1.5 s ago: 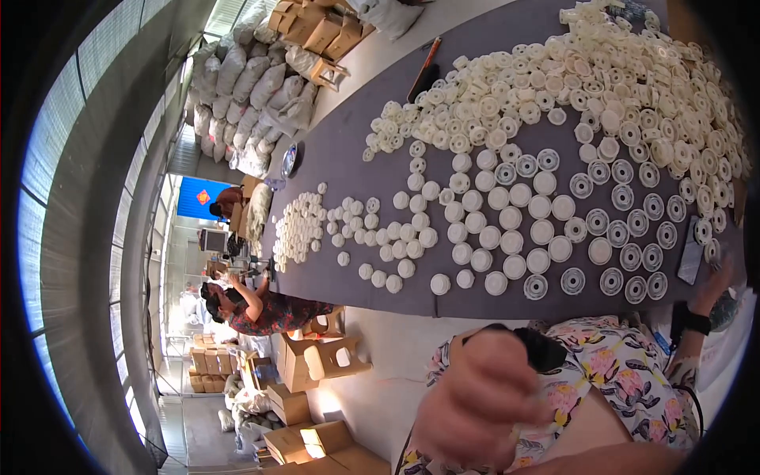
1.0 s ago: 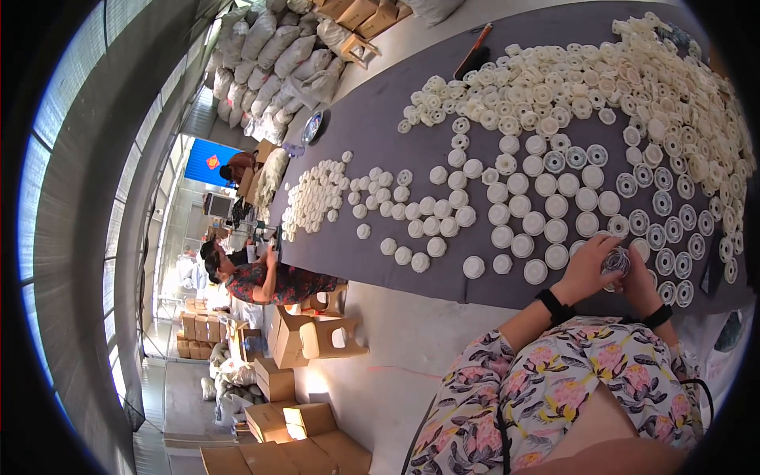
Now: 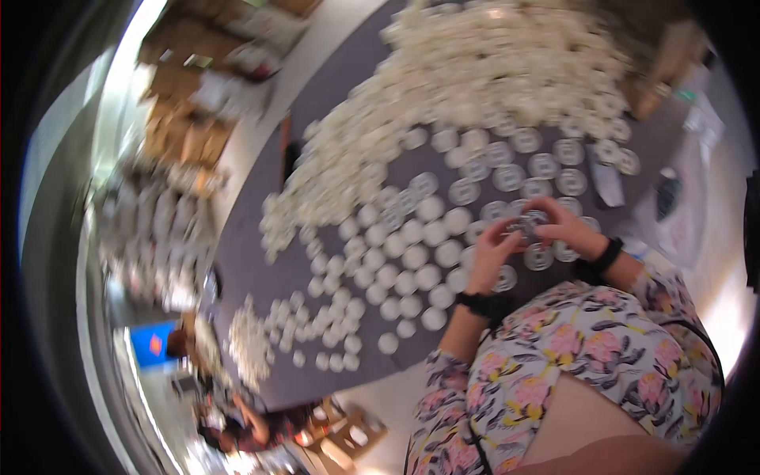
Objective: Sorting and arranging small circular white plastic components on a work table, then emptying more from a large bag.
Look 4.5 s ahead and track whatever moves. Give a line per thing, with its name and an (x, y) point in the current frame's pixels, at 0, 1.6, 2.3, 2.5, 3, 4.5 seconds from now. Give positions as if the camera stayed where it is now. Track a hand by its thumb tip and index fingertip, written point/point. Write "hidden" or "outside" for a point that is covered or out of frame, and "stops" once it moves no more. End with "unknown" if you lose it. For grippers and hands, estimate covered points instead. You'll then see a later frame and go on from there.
small bunch of metal wire rings: (526, 224) (589, 178) (548, 197) (525, 178) (514, 198) (506, 229)
left hand: (516, 232)/(517, 219) (523, 154)/(515, 143) (548, 181)/(549, 188) (533, 166)/(533, 170) (509, 192)/(502, 192) (508, 240)/(496, 227)
right hand: (537, 233)/(526, 208) (597, 171)/(588, 165) (592, 178)/(598, 161) (611, 163)/(618, 150) (538, 157)/(543, 143) (514, 218)/(511, 215)

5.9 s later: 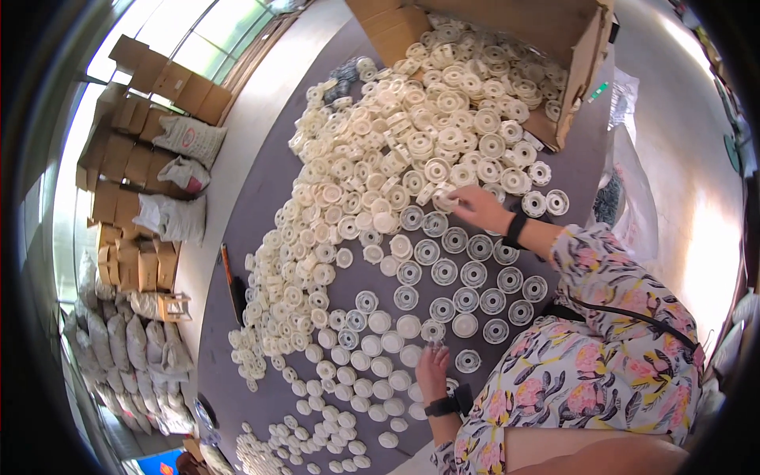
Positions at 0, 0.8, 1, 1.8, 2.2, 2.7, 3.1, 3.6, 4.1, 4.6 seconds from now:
large bunch of metal wire rings: hidden hidden hidden hidden hidden hidden (610, 193) (532, 245) (567, 216) (515, 276)
left hand: (424, 352)/(430, 344) (398, 212)/(378, 204) (452, 253)/(441, 238) (495, 317)/(488, 308) (492, 321)/(485, 313) (488, 329)/(482, 322) (517, 285)/(511, 273) (496, 281)/(484, 274) (532, 248)/(529, 244) (513, 286)/(506, 285)
right hand: (454, 210)/(451, 198) (615, 226)/(611, 229) (600, 228)/(603, 226) (581, 230)/(591, 217) (582, 238)/(589, 222) (603, 208)/(603, 209) (610, 200)/(614, 182) (532, 230)/(524, 231) (573, 213)/(564, 206) (514, 260)/(502, 262)

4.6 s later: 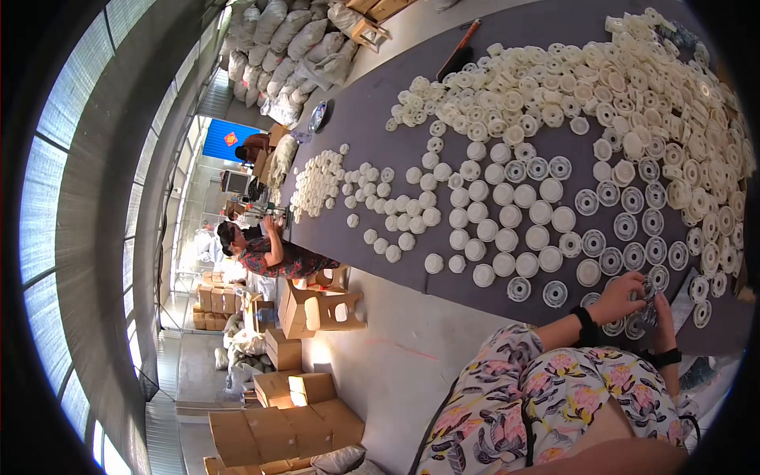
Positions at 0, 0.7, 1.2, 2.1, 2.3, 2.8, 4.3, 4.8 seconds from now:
large bunch of metal wire rings: (646, 306) (505, 287) (478, 277) (406, 234) (411, 233) (453, 212) (478, 230) (480, 233)
left hand: (641, 308)/(639, 300) (498, 294)/(500, 274) (469, 283)/(474, 270) (398, 225)/(403, 235) (399, 229)/(408, 223) (402, 224)/(407, 226) (436, 152)/(437, 151) (461, 150)/(452, 143)
right hand: (658, 298)/(650, 287) (512, 294)/(514, 282) (471, 294)/(480, 276) (405, 246)/(406, 230) (410, 244)/(412, 228) (448, 220)/(453, 207) (473, 239)/(486, 227) (473, 242)/(486, 230)

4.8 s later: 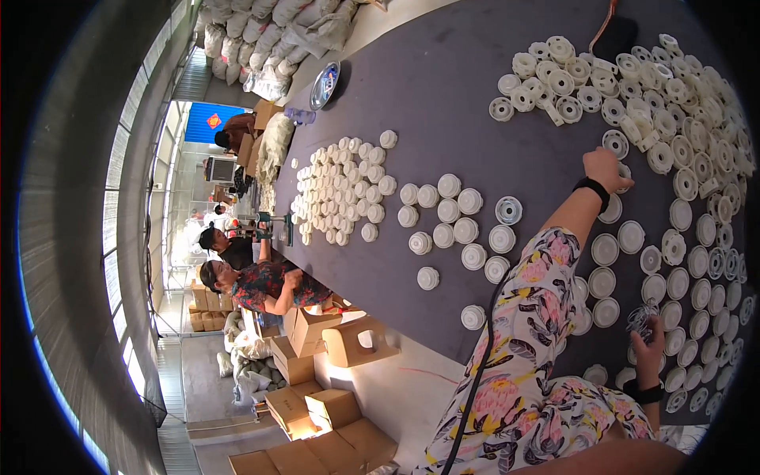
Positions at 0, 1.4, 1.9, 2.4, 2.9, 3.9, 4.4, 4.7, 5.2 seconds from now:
large bunch of metal wire rings: (642, 322) (640, 329) (642, 325) (644, 323) (644, 323) (645, 321) (641, 281) (630, 274) (620, 260)
round white plastic housing: (621, 176) (583, 174) (571, 179) (560, 184) (559, 181) (552, 182) (548, 183) (540, 184) (540, 184)
round white plastic housing: hidden (569, 108) (569, 108) (569, 108) (569, 108) (585, 169) (569, 166) stops
left hand: (630, 186)/(607, 165) (578, 188)/(571, 161) (567, 188)/(570, 164) (558, 182)/(550, 173) (557, 190)/(551, 166) (578, 167)/(575, 144) (556, 195)/(550, 160) (613, 263)/(618, 249) (608, 237)/(611, 246)
right hand: (635, 336)/(648, 318) (625, 344)/(642, 328) (630, 338)/(646, 322) (631, 336)/(647, 320) (632, 335)/(648, 320) (632, 330)/(647, 315) (638, 282)/(640, 268) (629, 277)/(631, 263) (624, 274)/(628, 259)

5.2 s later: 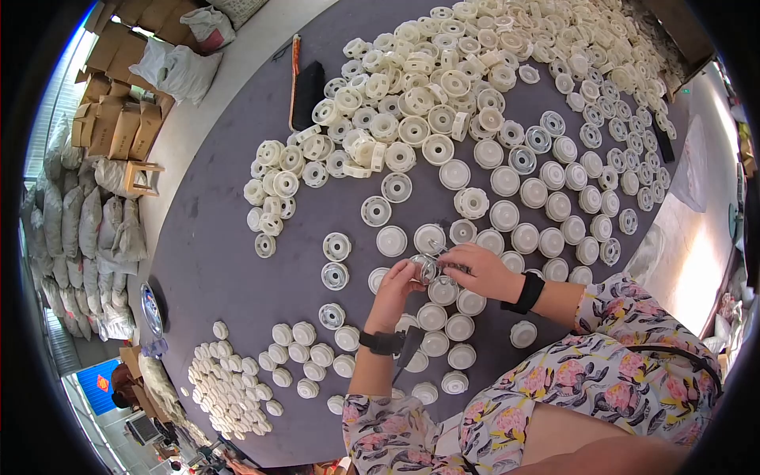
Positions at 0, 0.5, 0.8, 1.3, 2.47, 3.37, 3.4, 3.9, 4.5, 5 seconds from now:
large bunch of metal wire rings: (437, 266) (452, 256) (455, 257) (466, 265) (506, 264) (495, 253) (496, 253) (546, 213) (536, 227) (533, 230)
left hand: (410, 264)/(421, 264) (343, 247)/(337, 246) (388, 247)/(376, 234) (410, 238)/(399, 223) (429, 226)/(425, 226) (483, 263)/(479, 242) (483, 261)/(478, 244) (414, 203)/(396, 200) (403, 216)/(389, 196) (367, 194)/(357, 177)
right hand: (450, 271)/(443, 258) (454, 264)/(448, 252) (454, 257)/(445, 249) (463, 269)/(451, 254) (499, 254)/(493, 247) (500, 247)/(491, 240) (500, 250)/(492, 239) (535, 227)/(542, 201) (528, 239)/(532, 215) (524, 238)/(526, 220)

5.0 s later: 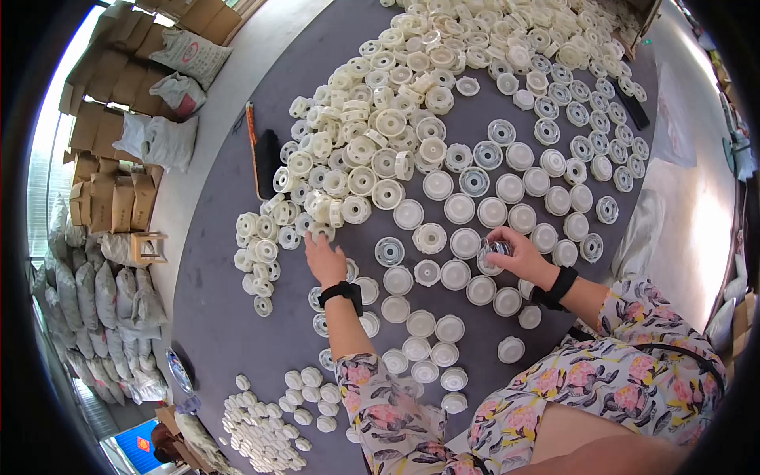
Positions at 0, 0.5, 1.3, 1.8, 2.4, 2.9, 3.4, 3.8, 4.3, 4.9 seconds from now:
large bunch of metal wire rings: (496, 249) (470, 264) (461, 299) (455, 292) (477, 279) (466, 274) (470, 265) (499, 252) (506, 255) (496, 262)
round white plastic housing: (321, 235) (347, 276) (348, 279) (348, 279) (348, 279) (348, 279) (348, 279) hidden hidden hidden
left hand: (339, 245)/(326, 232) (372, 276)/(369, 268) (466, 318)/(449, 291) (443, 306)/(449, 309) (366, 281)/(346, 278) (458, 287)/(446, 256) (429, 306)/(441, 309) (355, 239)/(338, 231) (351, 258)/(329, 245) (335, 231)/(310, 218)
right hand: (487, 261)/(488, 241) (468, 252)/(463, 251) (463, 294)/(455, 287) (461, 303)/(448, 282) (477, 289)/(473, 267) (477, 272)/(472, 260) (471, 277)/(462, 254) (502, 265)/(500, 238) (505, 268)/(504, 242) (494, 280)/(492, 252)

